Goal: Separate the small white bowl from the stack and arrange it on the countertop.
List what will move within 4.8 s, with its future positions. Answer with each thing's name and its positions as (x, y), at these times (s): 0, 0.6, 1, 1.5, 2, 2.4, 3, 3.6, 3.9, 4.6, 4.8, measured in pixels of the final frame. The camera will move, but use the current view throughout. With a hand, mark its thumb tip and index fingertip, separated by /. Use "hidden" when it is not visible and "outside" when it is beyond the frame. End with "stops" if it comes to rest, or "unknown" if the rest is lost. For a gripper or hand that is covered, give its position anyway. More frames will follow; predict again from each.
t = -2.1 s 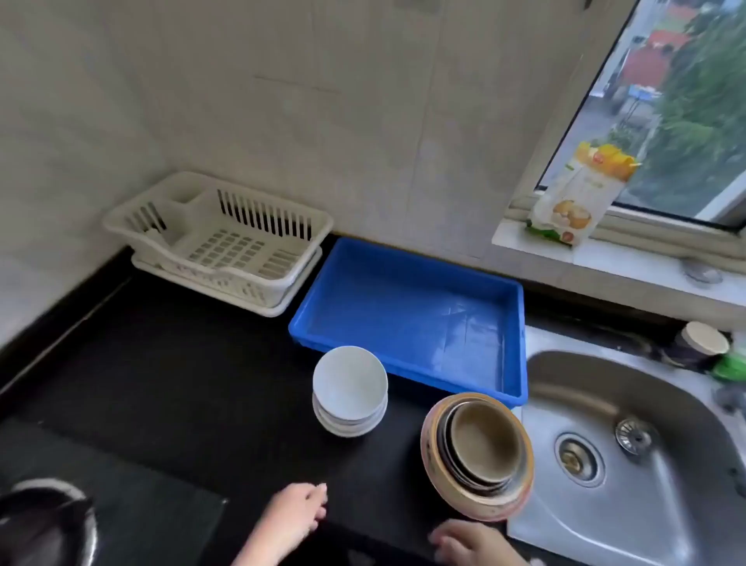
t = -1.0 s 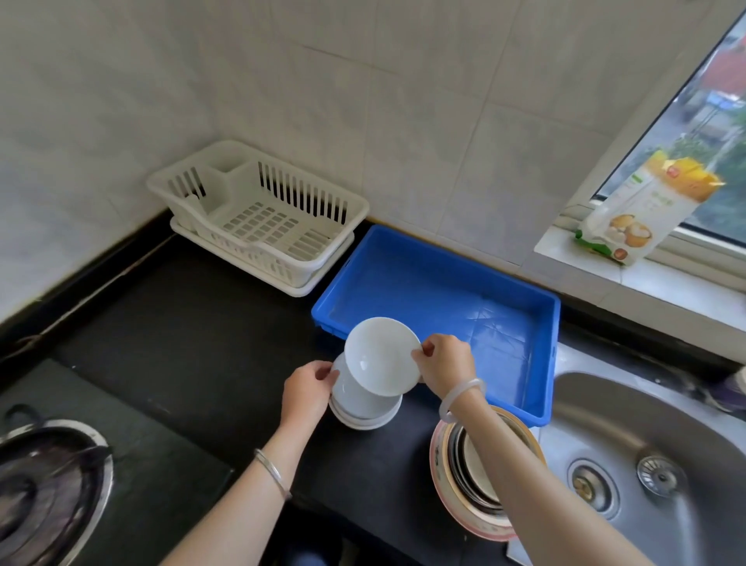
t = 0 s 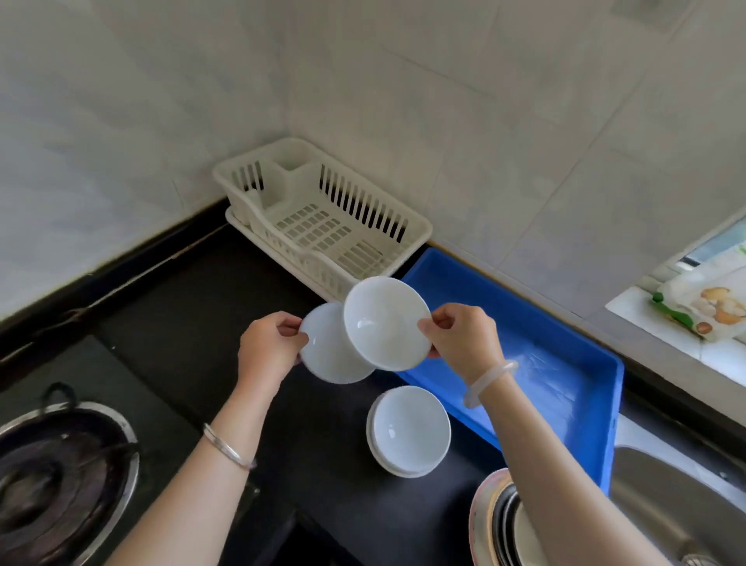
small white bowl: (388, 323) (259, 280) (242, 270) (238, 267) (228, 257) (210, 244) (204, 240) stops
small white bowl with blue pattern: (335, 343) (193, 299) (174, 293) (171, 289) (161, 279) (149, 272) stops
small white bowl: (411, 428) (411, 428) (411, 428) (411, 428) (411, 428) (411, 428) (411, 428) (411, 428) (411, 428) (412, 421) (430, 411)
small white bowl with red pattern: hidden hidden hidden hidden hidden hidden hidden hidden hidden (392, 461) (396, 437)
left hand: (306, 333)/(304, 320) (167, 311)/(157, 303) (148, 309)/(138, 303) (149, 308)/(139, 306) (152, 301)/(141, 302) (144, 293)/(132, 294) (142, 293)/(134, 293) (248, 337)/(254, 333) (355, 399)/(356, 389) (367, 412)/(371, 406) (375, 412)/(371, 403)
right hand: (427, 320)/(424, 332) (287, 277)/(287, 282) (268, 272)/(265, 273) (259, 273)/(263, 271) (244, 269)/(250, 264) (227, 254)/(233, 252) (223, 246)/(232, 250) (298, 302)/(286, 308) (408, 384)/(401, 377) (451, 412)/(452, 418) (468, 406)/(469, 409)

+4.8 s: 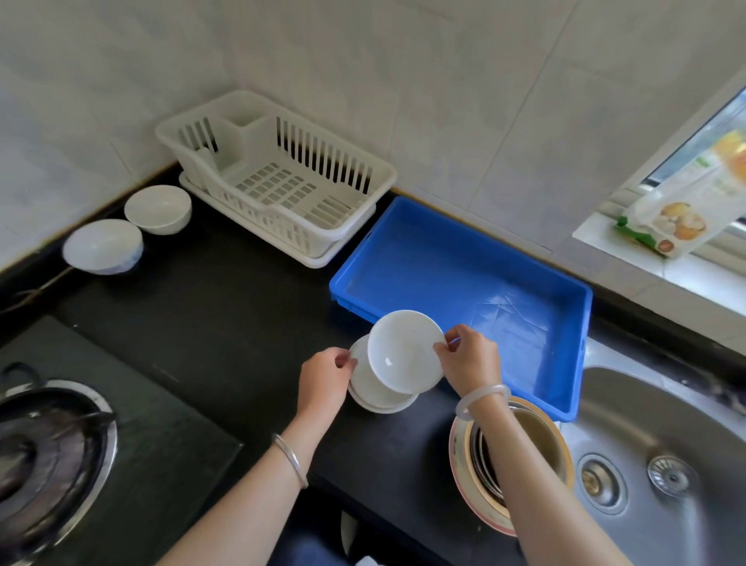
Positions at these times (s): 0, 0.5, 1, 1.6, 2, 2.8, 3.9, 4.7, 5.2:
small white bowl: (407, 351) (419, 354) (383, 307) (258, 279) (228, 267) (217, 257) (200, 235) stops
small white bowl with red pattern: (374, 378) (377, 374) (317, 324) (181, 316) (149, 303) (148, 291) (149, 280) stops
left hand: (352, 357)/(348, 350) (353, 352)/(354, 347) (281, 324)/(282, 312) (144, 334)/(141, 325) (124, 326)/(115, 321) (134, 316)/(128, 315) (137, 304)/(130, 301) (318, 349)/(319, 342) (349, 372)/(346, 354)
right hand: (441, 341)/(443, 343) (451, 343)/(453, 344) (418, 300)/(417, 301) (287, 274)/(291, 270) (257, 267)/(258, 261) (240, 271)/(247, 267) (224, 239)/(234, 248) (395, 325)/(389, 328) (422, 362)/(423, 365)

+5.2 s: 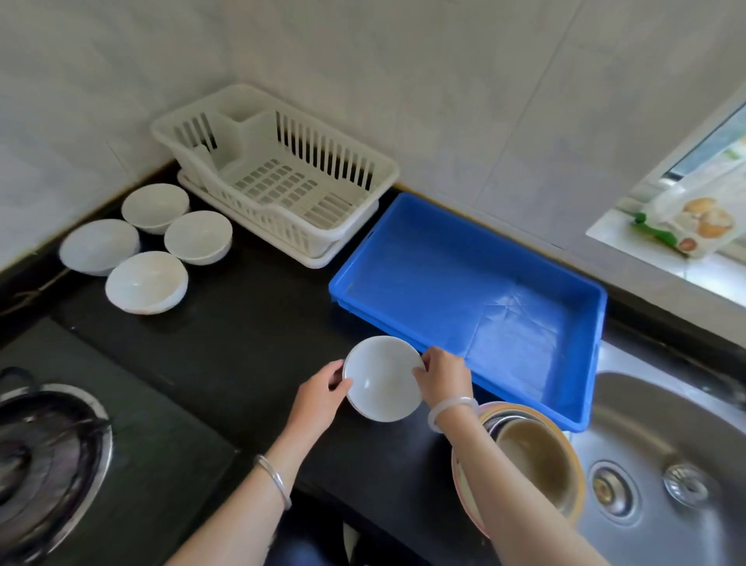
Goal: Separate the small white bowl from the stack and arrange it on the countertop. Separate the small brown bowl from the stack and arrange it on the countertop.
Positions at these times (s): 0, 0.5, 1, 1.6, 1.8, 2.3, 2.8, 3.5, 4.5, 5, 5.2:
small white bowl: (384, 378) (398, 358) (385, 320) (282, 289) (274, 282) (265, 282) (257, 272) (249, 268) stops
wider white bowl with dark print: hidden (376, 392) (330, 355) (205, 336) (193, 332) (193, 330) (194, 322) stops
left hand: (348, 377)/(345, 358) (350, 376)/(350, 366) (294, 363)/(294, 350) (169, 359)/(168, 353) (161, 358)/(160, 352) (166, 359)/(159, 354) (174, 349)/(166, 348) (180, 352)/(174, 349) (502, 443)/(502, 424) stops
right hand: (424, 368)/(425, 371) (440, 350)/(436, 367) (424, 317)/(416, 324) (312, 290)/(307, 288) (304, 286)/(298, 285) (292, 284)/(293, 285) (285, 277)/(285, 279) (278, 281)/(283, 282) (558, 459)/(560, 454) (568, 457)/(574, 460) (577, 454)/(583, 455)

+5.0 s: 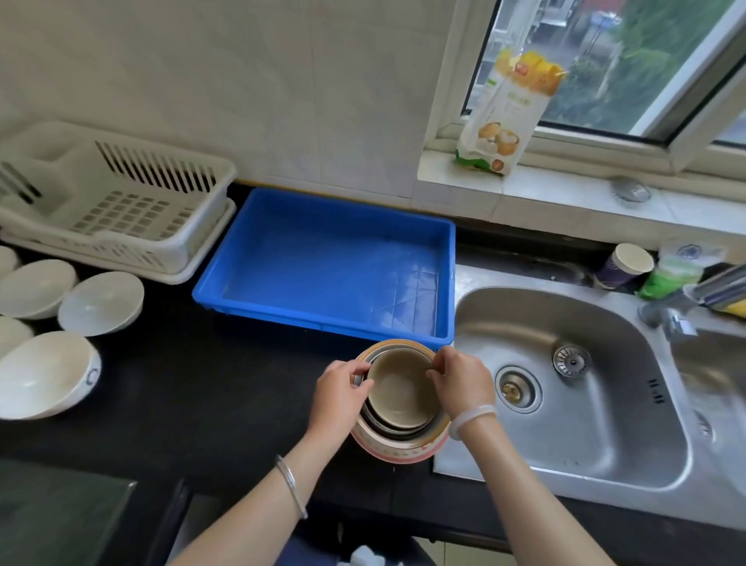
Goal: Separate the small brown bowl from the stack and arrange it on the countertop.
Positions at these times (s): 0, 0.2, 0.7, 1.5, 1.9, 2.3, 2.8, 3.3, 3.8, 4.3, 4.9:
small brown bowl: (402, 387) (406, 384) (428, 369) (344, 332) (224, 332) (171, 332) (158, 333) stops
small brown bowl: hidden hidden (396, 403) (302, 358) (191, 385) (146, 395) (140, 397) (140, 400) (130, 400) (118, 403) (118, 403)
left hand: (371, 374)/(370, 358) (372, 373)/(371, 361) (374, 369)/(373, 373) (261, 354)/(265, 356) (135, 405)/(140, 405) (91, 423)/(96, 423) (86, 427)/(88, 425) (79, 429)/(84, 418) (63, 425)/(67, 415) (228, 364)/(231, 351) (370, 373)/(370, 360)
right hand: (432, 366)/(437, 367) (437, 361)/(443, 360) (457, 358)/(454, 353) (383, 322)/(381, 319) (264, 321)/(263, 323) (211, 330)/(207, 325) (193, 330)/(194, 324) (194, 328)/(198, 321) (195, 319)/(201, 317) (347, 336)/(342, 341) (433, 380)/(431, 379)

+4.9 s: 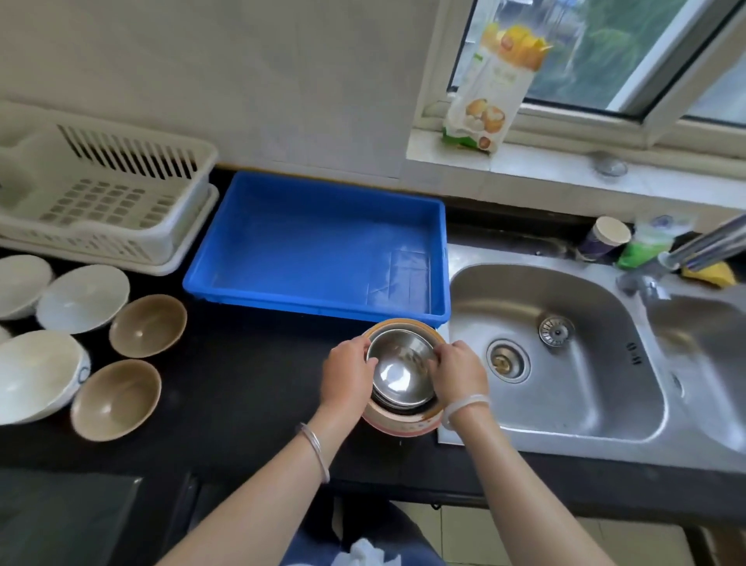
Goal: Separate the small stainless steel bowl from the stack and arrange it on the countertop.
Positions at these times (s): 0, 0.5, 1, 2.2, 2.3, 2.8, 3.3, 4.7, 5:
small stainless steel bowl: (400, 366) (393, 356) (357, 344) (194, 431) (193, 432) (192, 423) (192, 424) (184, 425) (184, 425)
small stainless steel bowl: hidden (417, 387) (407, 368) (234, 340) (231, 339) (221, 341) (218, 342) (212, 343) (212, 343)
small stainless steel bowl: hidden hidden hidden (402, 353) (402, 353) (402, 353) (402, 353) (388, 360) (395, 360)
left hand: (375, 352)/(373, 340) (355, 338)/(359, 343) (319, 336)/(317, 322) (153, 451)/(152, 442) (150, 451)/(151, 441) (149, 444)/(152, 438) (137, 441)/(140, 435) (355, 340)/(360, 330) (369, 331)/(368, 338)
right hand: (435, 355)/(432, 354) (444, 359)/(434, 361) (438, 355)/(442, 361) (270, 331)/(265, 326) (265, 332)/(262, 327) (251, 335)/(255, 325) (252, 331)/(253, 328) (432, 360)/(435, 357) (429, 372)/(442, 366)

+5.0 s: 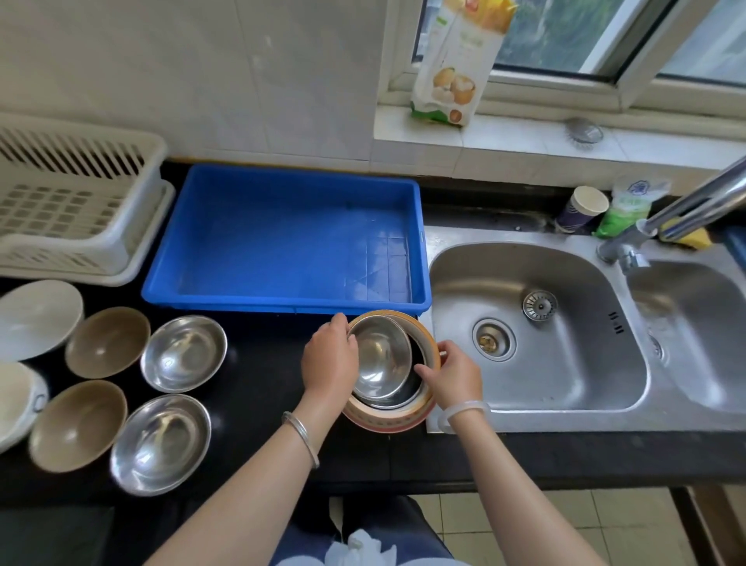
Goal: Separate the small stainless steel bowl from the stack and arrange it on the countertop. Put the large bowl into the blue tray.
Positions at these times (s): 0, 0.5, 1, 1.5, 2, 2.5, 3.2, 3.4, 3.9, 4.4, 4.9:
small stainless steel bowl: (377, 357) (356, 331) (296, 339) (260, 410) (260, 443) stops
small stainless steel bowl: (402, 390) (396, 372) (390, 327) (294, 319) (268, 350) stops
left hand: (347, 328)/(347, 336) (318, 317)/(316, 328) (259, 339)/(258, 342) (224, 411)/(219, 409) (228, 443)/(224, 443) (212, 449)/(210, 428) (219, 421)/(220, 400) (265, 379)/(266, 368) (347, 365)/(344, 382) (334, 362)/(336, 371) (349, 332)/(353, 340)
right hand: (414, 364)/(426, 357) (430, 352)/(433, 337) (433, 319)/(427, 321) (338, 310)/(338, 324) (313, 331)/(310, 341) (309, 326)/(310, 338) (330, 307)/(322, 304) (385, 309)/(379, 302) (429, 346)/(429, 359) (429, 358)/(425, 374) (451, 352)/(457, 375)

